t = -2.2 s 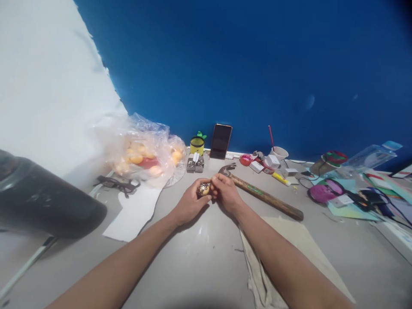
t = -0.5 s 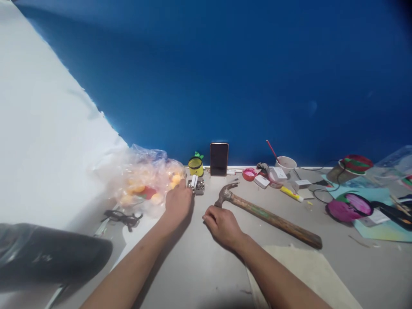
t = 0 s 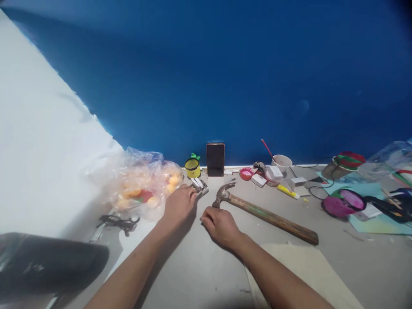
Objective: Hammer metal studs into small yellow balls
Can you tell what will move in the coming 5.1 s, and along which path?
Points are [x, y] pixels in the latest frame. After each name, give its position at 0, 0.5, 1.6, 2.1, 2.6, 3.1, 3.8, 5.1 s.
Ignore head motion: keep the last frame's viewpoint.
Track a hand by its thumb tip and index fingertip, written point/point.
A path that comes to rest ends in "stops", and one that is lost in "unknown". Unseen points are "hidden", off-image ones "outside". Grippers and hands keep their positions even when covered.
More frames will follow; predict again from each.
small yellow studded ball: hidden hidden hidden hidden hidden [188, 198] [190, 219] [187, 206]
small box of metal studs: [199, 187] [200, 189] [203, 180] [202, 183] [202, 185] stops
small metal stud: hidden hidden hidden hidden hidden hidden [202, 212] [192, 193]
left hand: [194, 193]/[196, 200] [193, 183]/[196, 187] [201, 191]/[201, 193] [197, 190]/[202, 190] [196, 186]/[196, 189] [195, 195]/[194, 200] [201, 214]/[203, 219] [195, 213]/[192, 197]
right hand: [204, 219]/[204, 223] [203, 218]/[203, 222] [201, 219]/[202, 221] [200, 219]/[201, 221] [198, 218]/[202, 220] [201, 216]/[202, 219] [200, 215]/[203, 215] [190, 197]/[199, 195]

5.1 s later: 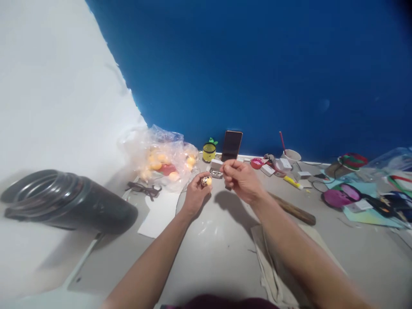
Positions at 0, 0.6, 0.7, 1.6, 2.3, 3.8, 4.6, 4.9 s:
small yellow studded ball: [207, 181] [208, 180] [209, 181] [207, 182] [214, 184] stops
small metal stud: [222, 166] [219, 184] stops
left hand: [214, 187]/[210, 175] [207, 179]/[209, 173] [208, 180]/[209, 174] [206, 179]/[209, 175] [218, 188]/[213, 181] [219, 193]/[219, 184] stops
right hand: [223, 167]/[226, 170] [222, 184]/[221, 187] [222, 184]/[221, 187] [223, 184]/[223, 185] [224, 185]/[222, 186] [218, 188]/[219, 190] [217, 188]/[219, 190] [221, 184]/[220, 188]

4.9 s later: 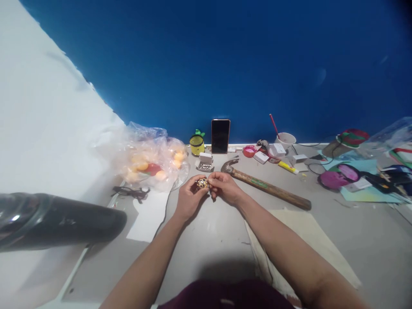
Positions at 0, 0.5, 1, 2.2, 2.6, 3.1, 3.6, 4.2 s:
small yellow studded ball: [202, 183] [203, 183] [201, 182] [192, 181] [196, 181] [198, 185] [199, 183] [189, 181]
wooden-handled claw hammer: [263, 185] [263, 185] [263, 185] [262, 186] [253, 179] [245, 182] [253, 180] [267, 189]
left hand: [208, 188]/[205, 178] [208, 188]/[207, 178] [207, 185]/[206, 177] [199, 184]/[196, 174] [202, 185]/[200, 176] [204, 188]/[206, 181] [205, 188]/[205, 180] [199, 180]/[198, 181]
right hand: [208, 180]/[209, 183] [206, 181]/[209, 183] [207, 176]/[209, 183] [231, 175]/[233, 171] [219, 172]/[221, 168] [212, 176]/[209, 174] [215, 173]/[212, 169] [231, 174]/[230, 168]

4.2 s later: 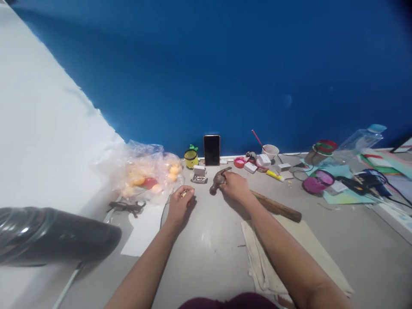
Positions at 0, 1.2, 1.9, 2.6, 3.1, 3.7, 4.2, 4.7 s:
small yellow studded ball: [184, 193] hidden [195, 195] [194, 198] [195, 196] [193, 199] [195, 191] [196, 188]
left hand: [193, 191]/[193, 193] [198, 177]/[199, 182] [203, 195]/[204, 193] [205, 199]/[202, 194] [204, 199]/[202, 192] [201, 195]/[202, 197] [201, 194]/[197, 185] [200, 193]/[195, 184]
right hand: [224, 185]/[223, 179] [217, 192]/[215, 187] [205, 189]/[206, 190] [202, 194]/[205, 194] [201, 192]/[205, 192] [199, 196]/[204, 196] [204, 188]/[209, 188] [206, 187]/[208, 185]

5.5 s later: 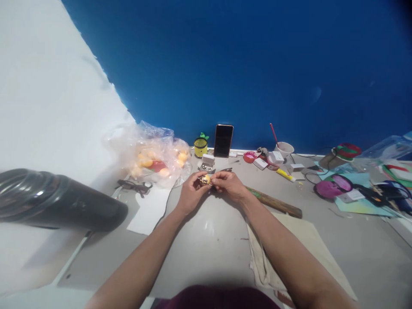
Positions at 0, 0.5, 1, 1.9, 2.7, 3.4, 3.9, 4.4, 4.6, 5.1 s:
small yellow studded ball: [205, 179] [206, 181] [207, 182] [207, 184] [208, 183] [207, 183] [201, 178] [198, 179] [197, 181] [195, 180]
wooden-handled claw hammer: [257, 195] [257, 195] [257, 195] [257, 195] [257, 195] [257, 195] [258, 195] [253, 182] [251, 181] [249, 180]
right hand: [210, 180]/[212, 181] [210, 181]/[213, 182] [211, 182]/[213, 183] [209, 185]/[212, 185] [209, 183]/[213, 183] [207, 183]/[213, 184] [227, 189]/[233, 184] [223, 172]/[222, 169] [219, 173]/[219, 173] [216, 174]/[216, 175]

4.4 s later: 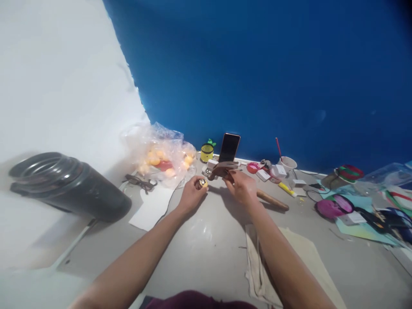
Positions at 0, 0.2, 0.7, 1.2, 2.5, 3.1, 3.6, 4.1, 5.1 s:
wooden-handled claw hammer: [256, 191] [254, 190] [252, 189] [254, 188] [255, 190] [266, 202] [263, 205] stops
left hand: [207, 189]/[206, 182] [207, 189]/[207, 182] [207, 188]/[205, 183] [206, 187]/[205, 176] [206, 188]/[200, 171] [204, 182]/[200, 188] [215, 168]/[211, 171] [215, 171]/[211, 173] [207, 173]/[206, 176]
right hand: [226, 179]/[226, 176] [223, 179]/[223, 179] [220, 180]/[220, 181] [226, 176]/[226, 176] [222, 179]/[223, 178] [231, 189]/[231, 186] [225, 185]/[230, 187] [224, 184]/[229, 185] [227, 178]/[228, 183]

